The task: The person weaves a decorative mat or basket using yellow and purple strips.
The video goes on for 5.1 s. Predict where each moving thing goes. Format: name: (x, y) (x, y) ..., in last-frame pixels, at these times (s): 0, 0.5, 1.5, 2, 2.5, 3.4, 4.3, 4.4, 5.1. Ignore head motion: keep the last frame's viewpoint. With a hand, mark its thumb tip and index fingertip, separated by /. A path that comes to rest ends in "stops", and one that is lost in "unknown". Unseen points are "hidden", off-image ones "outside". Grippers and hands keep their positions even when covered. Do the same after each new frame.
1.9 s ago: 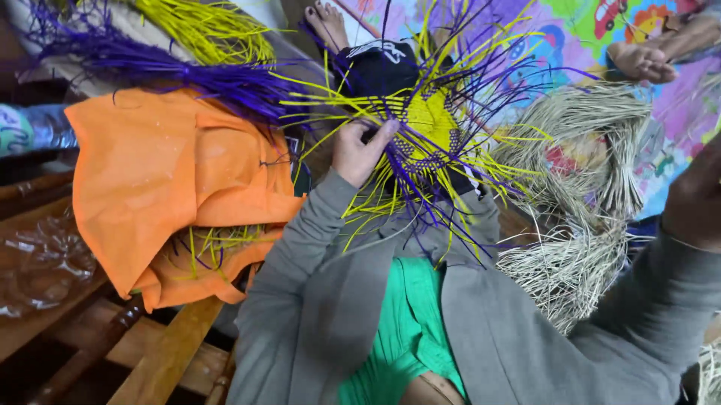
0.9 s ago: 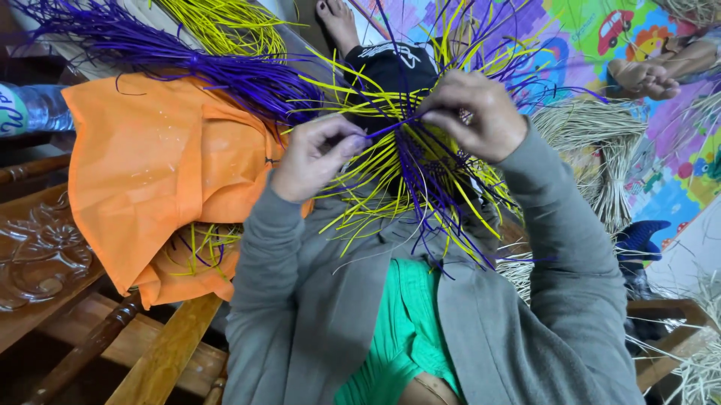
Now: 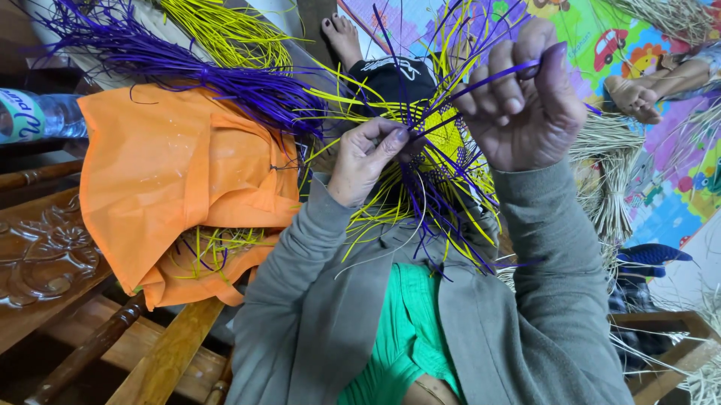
yellow and purple woven mat: (435, 137) (431, 138) (417, 140) (419, 141) (417, 139) (421, 135) stops
left hand: (402, 135)/(410, 134) (388, 137)/(394, 134) (363, 136)/(358, 129) (390, 131)/(391, 128) (387, 129)/(391, 128) (389, 127)/(394, 127) (392, 129)/(391, 131) (393, 130)/(392, 133) (390, 128)/(384, 133)
right hand: (567, 41)/(530, 83) (528, 70)/(520, 65) (405, 132)/(406, 122) (403, 130)/(406, 122) (403, 137)/(393, 122) (403, 153)/(407, 144) (388, 158)/(371, 142) (386, 158)/(371, 143) (415, 187)/(410, 172)

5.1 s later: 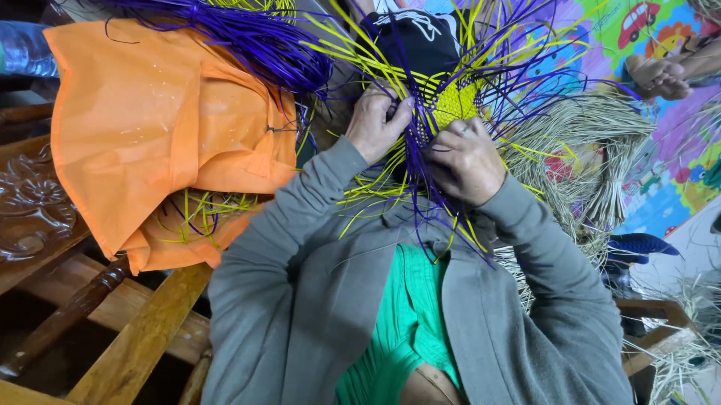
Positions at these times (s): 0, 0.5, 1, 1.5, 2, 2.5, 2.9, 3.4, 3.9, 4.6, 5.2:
left hand: (412, 102)/(403, 107) (409, 102)/(405, 103) (410, 102)/(406, 106) (414, 104)/(401, 104) (406, 103)/(409, 108) (412, 114)/(412, 110) (412, 115)/(414, 112) (405, 120)/(410, 115) (414, 112)/(412, 112) stops
right hand: (432, 170)/(429, 154) (419, 129)/(433, 120) (413, 150)/(420, 144) (411, 140)/(434, 116) (411, 132)/(423, 116) (424, 116)/(426, 104) (427, 117)/(426, 107) (427, 117)/(420, 106) (422, 119)/(422, 102) (424, 130)/(430, 113) (428, 127)/(423, 119)

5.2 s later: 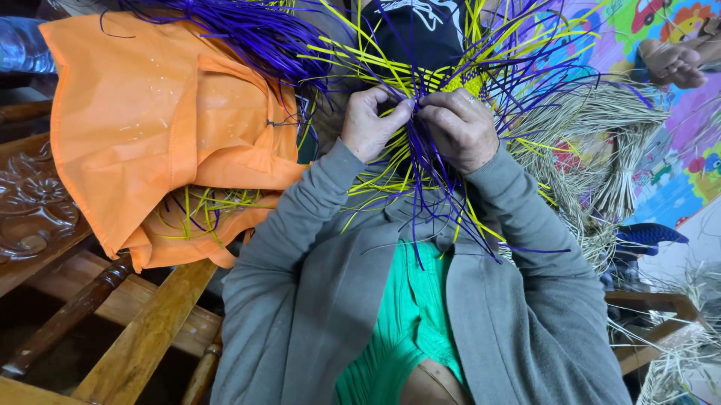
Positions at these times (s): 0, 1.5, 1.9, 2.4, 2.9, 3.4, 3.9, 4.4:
left hand: (410, 104)/(411, 103) (409, 108)/(410, 105) (402, 107)/(402, 100) (405, 101)/(410, 103) (398, 113)/(398, 109) (404, 114)/(400, 107) (409, 105)/(409, 104) (410, 115)/(404, 107)
right hand: (429, 120)/(423, 112) (414, 101)/(420, 87) (415, 107)/(419, 95) (429, 125)/(421, 112) (420, 124)/(420, 111) (421, 114)/(411, 93) (429, 126)/(419, 111) (418, 110)/(423, 95)

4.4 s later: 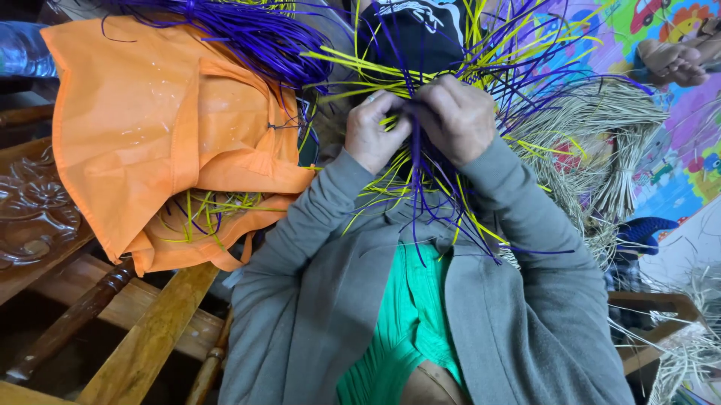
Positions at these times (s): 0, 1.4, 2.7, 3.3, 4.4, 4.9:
yellow and purple woven mat: (444, 110) (453, 109) (453, 113) (451, 117) (473, 100) (473, 90)
left hand: (408, 116)/(402, 109) (411, 109)/(407, 110) (406, 118)/(407, 119) (405, 116)/(408, 117) (442, 120)/(447, 111) (437, 111)/(430, 97)
right hand: (416, 111)/(421, 96) (421, 127)/(432, 117) (413, 148)/(423, 140) (413, 178)/(424, 140) (484, 181)/(469, 160) (429, 160)/(443, 130)

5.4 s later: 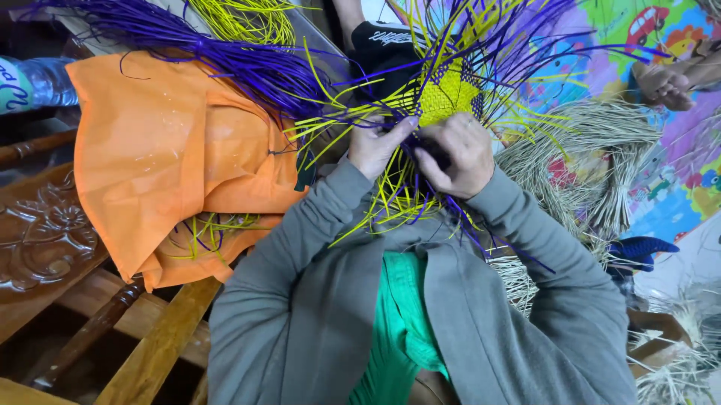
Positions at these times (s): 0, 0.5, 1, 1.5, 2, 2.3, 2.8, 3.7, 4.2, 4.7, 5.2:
yellow and purple woven mat: (446, 99) (423, 90) (418, 91) (420, 94) (416, 99) (415, 94) (415, 91) (413, 92) (418, 92) (425, 97) (425, 99)
left hand: (412, 122)/(414, 112) (396, 120)/(389, 107) (396, 118)/(392, 106) (397, 111)/(392, 102) (376, 118)/(380, 108) (375, 121)/(377, 111) (372, 121)/(379, 116) (363, 124)/(371, 122) (391, 119)/(394, 119) (398, 122)/(402, 118) (396, 126)/(402, 121)
right hand: (416, 158)/(422, 141) (404, 124)/(394, 108) (403, 118)/(388, 104) (453, 86)/(459, 83) (364, 175)/(355, 166) (376, 162)/(370, 141) (394, 123)/(399, 102) (394, 125)/(396, 107) (406, 126)/(405, 109) (415, 123)/(404, 111) (413, 124)/(401, 118)

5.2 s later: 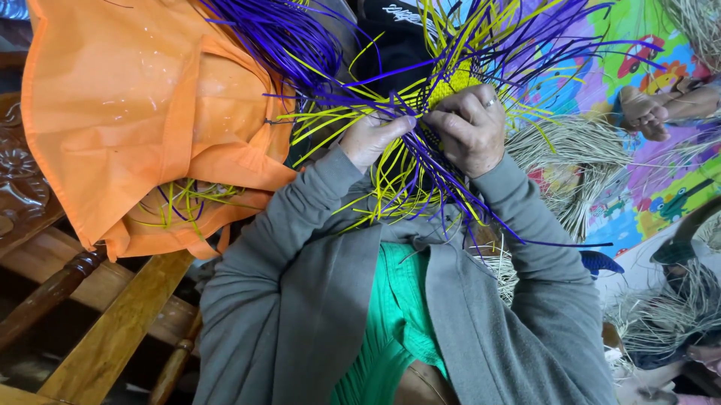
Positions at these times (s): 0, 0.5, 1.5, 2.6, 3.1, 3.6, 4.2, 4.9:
left hand: (409, 120)/(415, 116) (416, 118)/(417, 121) (417, 117)/(417, 115) (416, 115)/(419, 112) (417, 116)/(421, 109) (421, 120)/(426, 108) stops
right hand: (437, 124)/(429, 116) (447, 124)/(440, 108) (427, 110)/(421, 99) (442, 140)/(444, 124) (439, 137)/(442, 130) (443, 121)/(436, 119) (472, 115)/(453, 104) (435, 120)/(442, 110)

